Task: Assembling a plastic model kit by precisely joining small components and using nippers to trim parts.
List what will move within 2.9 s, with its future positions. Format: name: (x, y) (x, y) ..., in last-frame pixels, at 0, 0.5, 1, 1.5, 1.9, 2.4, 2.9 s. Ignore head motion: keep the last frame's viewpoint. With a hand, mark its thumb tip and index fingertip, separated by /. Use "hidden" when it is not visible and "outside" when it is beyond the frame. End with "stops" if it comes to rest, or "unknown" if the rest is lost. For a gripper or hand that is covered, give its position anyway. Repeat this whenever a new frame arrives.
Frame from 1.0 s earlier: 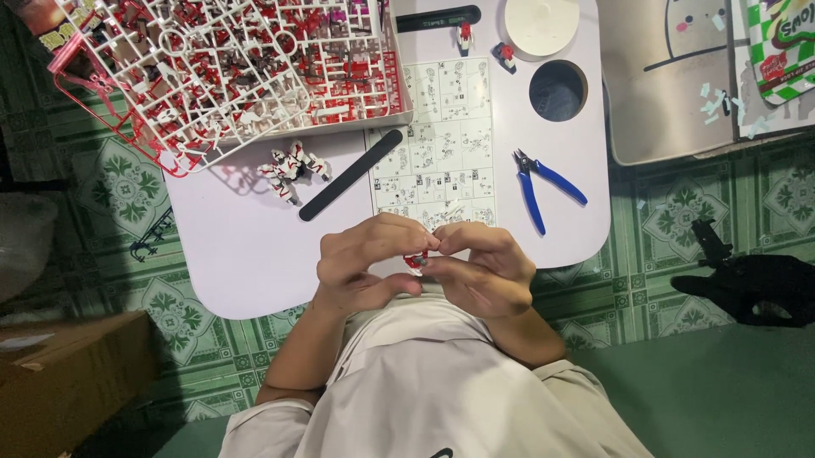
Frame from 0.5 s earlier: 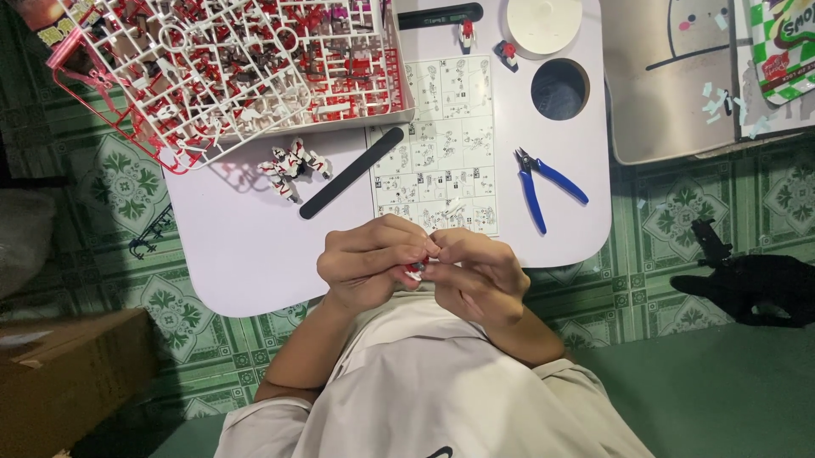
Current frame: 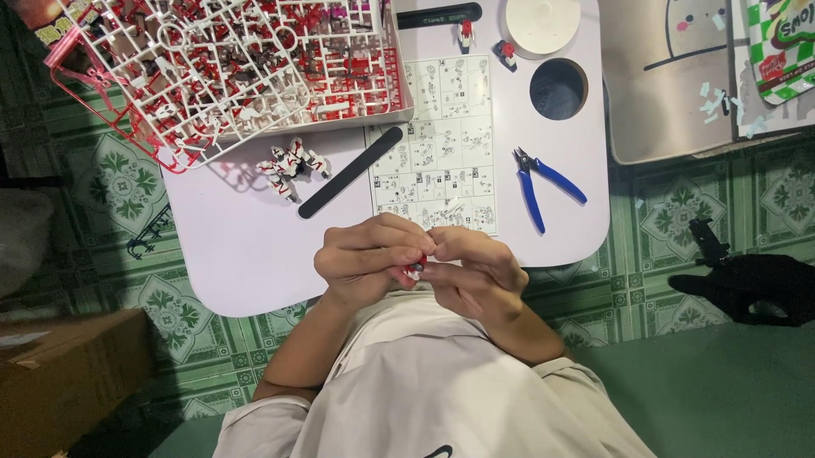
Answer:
small red and white model part: (415, 267) (413, 274) (415, 267) (421, 257) (425, 242) (424, 242) (430, 248)
left hand: (416, 283)/(420, 261) (409, 295)/(414, 265) (419, 282)/(410, 259) (417, 254)/(423, 239) (419, 238)/(429, 229) (421, 237)/(424, 229) (423, 243)/(430, 238)
right hand: (434, 251)/(422, 268) (417, 265)/(421, 265) (419, 264)/(422, 277) (430, 252)/(430, 262) (428, 232)/(432, 245) (429, 235)/(431, 247) (442, 235)/(436, 258)

